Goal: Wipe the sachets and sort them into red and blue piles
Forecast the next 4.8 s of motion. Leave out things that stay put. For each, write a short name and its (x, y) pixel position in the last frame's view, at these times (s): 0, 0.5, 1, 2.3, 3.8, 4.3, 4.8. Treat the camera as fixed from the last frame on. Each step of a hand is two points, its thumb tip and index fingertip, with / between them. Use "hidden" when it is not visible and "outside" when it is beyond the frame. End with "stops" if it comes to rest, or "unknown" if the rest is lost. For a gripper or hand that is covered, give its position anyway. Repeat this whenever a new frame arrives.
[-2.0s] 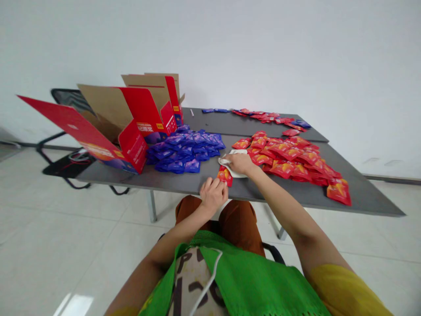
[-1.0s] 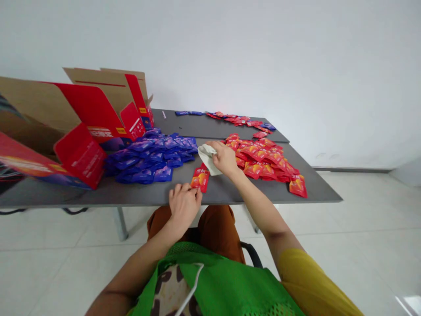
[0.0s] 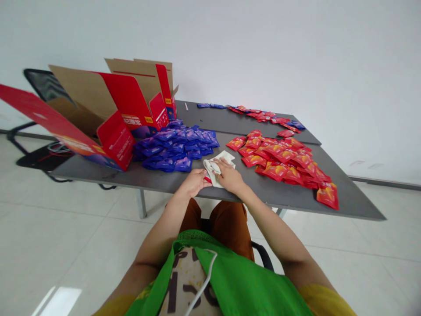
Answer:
white cloth: (218, 167) (218, 172) (223, 167) (228, 177) hidden hidden (240, 172)
red sachet: (208, 180) (210, 181) (211, 182) (264, 128) hidden hidden hidden
left hand: (210, 171)/(214, 171) (210, 175)/(214, 173) (209, 177)/(215, 175) (256, 133)/(261, 123) (241, 108)/(241, 110) (252, 115)/(253, 115) (247, 93)/(253, 88)
right hand: (216, 173)/(211, 161) (224, 183)/(205, 173) (231, 171)/(213, 166) (211, 185)/(208, 174) unknown

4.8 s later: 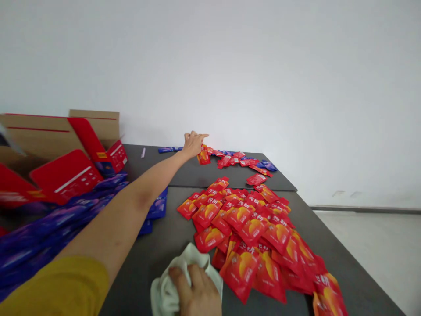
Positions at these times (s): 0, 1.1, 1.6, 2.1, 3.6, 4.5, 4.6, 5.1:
white cloth: (183, 277) outside (140, 299) (156, 260) (178, 284) outside outside (166, 294)
red sachet: (204, 155) (156, 268) (133, 291) (129, 295) (141, 295) (158, 245) (159, 247) (139, 295)
left hand: (202, 142)/(209, 136) (172, 248)/(186, 218) outside outside outside (129, 278)/(138, 277) (130, 283)/(141, 278) (120, 304)/(126, 304)
right hand: (187, 279)/(173, 267) outside (133, 285)/(156, 241) (141, 262)/(152, 243) (149, 278)/(157, 259) (136, 304)/(142, 274) (138, 297)/(136, 277) (152, 277)/(152, 261)

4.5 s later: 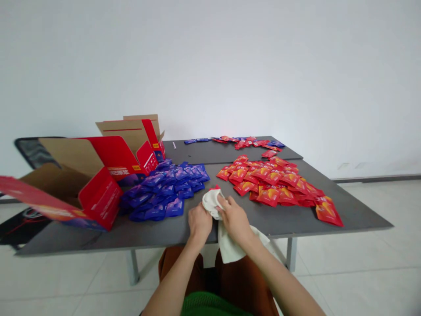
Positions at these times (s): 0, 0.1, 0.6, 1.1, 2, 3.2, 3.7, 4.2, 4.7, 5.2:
white cloth: (225, 223) (223, 223) (230, 207) (235, 203) (248, 237) (235, 195) (244, 193) (252, 191) (256, 214) (241, 218)
red sachet: (216, 189) (216, 191) (213, 212) (214, 212) (218, 155) hidden hidden hidden hidden hidden
red sachet: hidden hidden hidden hidden hidden hidden hidden (220, 139) (221, 205) (219, 209)
left hand: (206, 203)/(207, 207) (207, 206)/(209, 208) (206, 213)/(205, 219) (208, 214)/(205, 219) (217, 165)/(212, 170) (228, 144)/(227, 146) (241, 146)/(239, 145) (222, 127)/(221, 128) (225, 190)/(233, 175) (226, 230)/(224, 215)
right hand: (219, 206)/(215, 197) (215, 209)/(209, 203) (221, 198)/(216, 195) (218, 197)/(215, 196) (230, 214)/(232, 210) (240, 204)/(234, 193) unknown

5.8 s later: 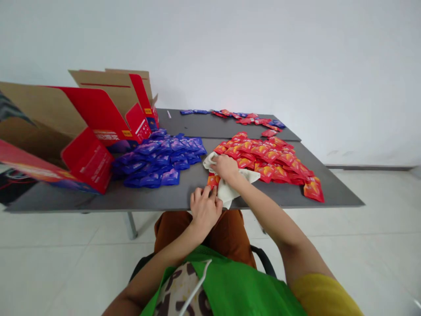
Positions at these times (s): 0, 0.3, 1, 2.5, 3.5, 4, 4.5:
white cloth: (226, 180) (234, 195) (229, 193) (280, 195) (227, 178) (225, 188) (225, 194)
red sachet: (213, 182) (216, 169) (218, 167) (219, 176) (209, 183) (211, 189) (212, 193)
left hand: (217, 196)/(218, 187) (218, 199)/(218, 191) (218, 198)/(218, 193) (214, 174)/(218, 175) (208, 182)/(211, 177) (209, 187)/(213, 180) (211, 191)/(215, 184)
right hand: (214, 165)/(215, 162) (220, 185)/(221, 182) (216, 184)/(219, 182) (279, 190)/(282, 191) (214, 170)/(221, 173) (210, 176)/(216, 177) (210, 181)/(216, 181)

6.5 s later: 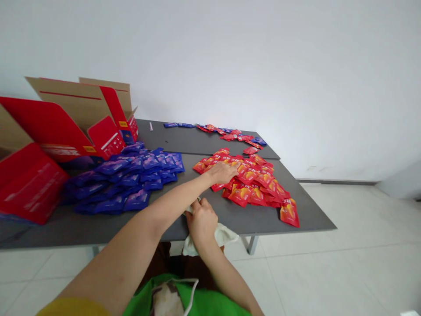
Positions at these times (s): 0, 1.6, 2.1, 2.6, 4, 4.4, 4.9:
white cloth: (212, 235) hidden (212, 200) (221, 214) (214, 212) (205, 213) (201, 210)
red sachet: hidden hidden (210, 114) (196, 200) (189, 206) (187, 212) (186, 216)
left hand: (236, 169)/(240, 162) (210, 135)/(216, 132) (202, 106)/(203, 112) (194, 181)/(190, 185) (202, 186)/(199, 187) (190, 235)/(191, 215) (190, 229)/(190, 224)

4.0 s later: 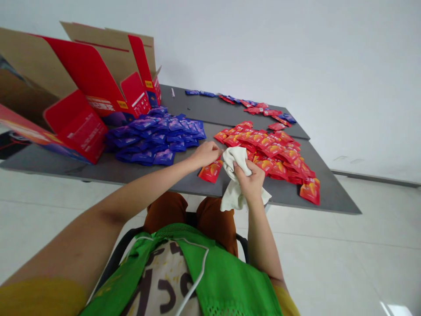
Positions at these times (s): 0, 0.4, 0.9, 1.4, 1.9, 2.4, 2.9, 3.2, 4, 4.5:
white cloth: (237, 176) (227, 175) (220, 175) (221, 179) (225, 169) (228, 168) (235, 169) (205, 178) (207, 176) (220, 174)
red sachet: (210, 170) (209, 174) (207, 177) (213, 161) (208, 174) (209, 171) (212, 162) (210, 160) (190, 179) (195, 173)
left hand: (225, 153)/(221, 154) (211, 193)/(212, 177) (210, 188)/(210, 185) (213, 186)/(209, 190) (211, 185)/(209, 188) (212, 186)/(210, 188) (211, 169)/(204, 167) (199, 170)/(198, 167) (191, 171)/(195, 170) (193, 177)/(199, 169)
right hand: (235, 166)/(233, 167) (218, 159)/(220, 159) (207, 162)/(214, 157) (207, 176)/(210, 170) (208, 155)/(216, 150) (211, 154)/(220, 150) (229, 165)/(235, 161) (198, 177)/(203, 170) (195, 171)/(201, 165) (202, 156)/(211, 152)

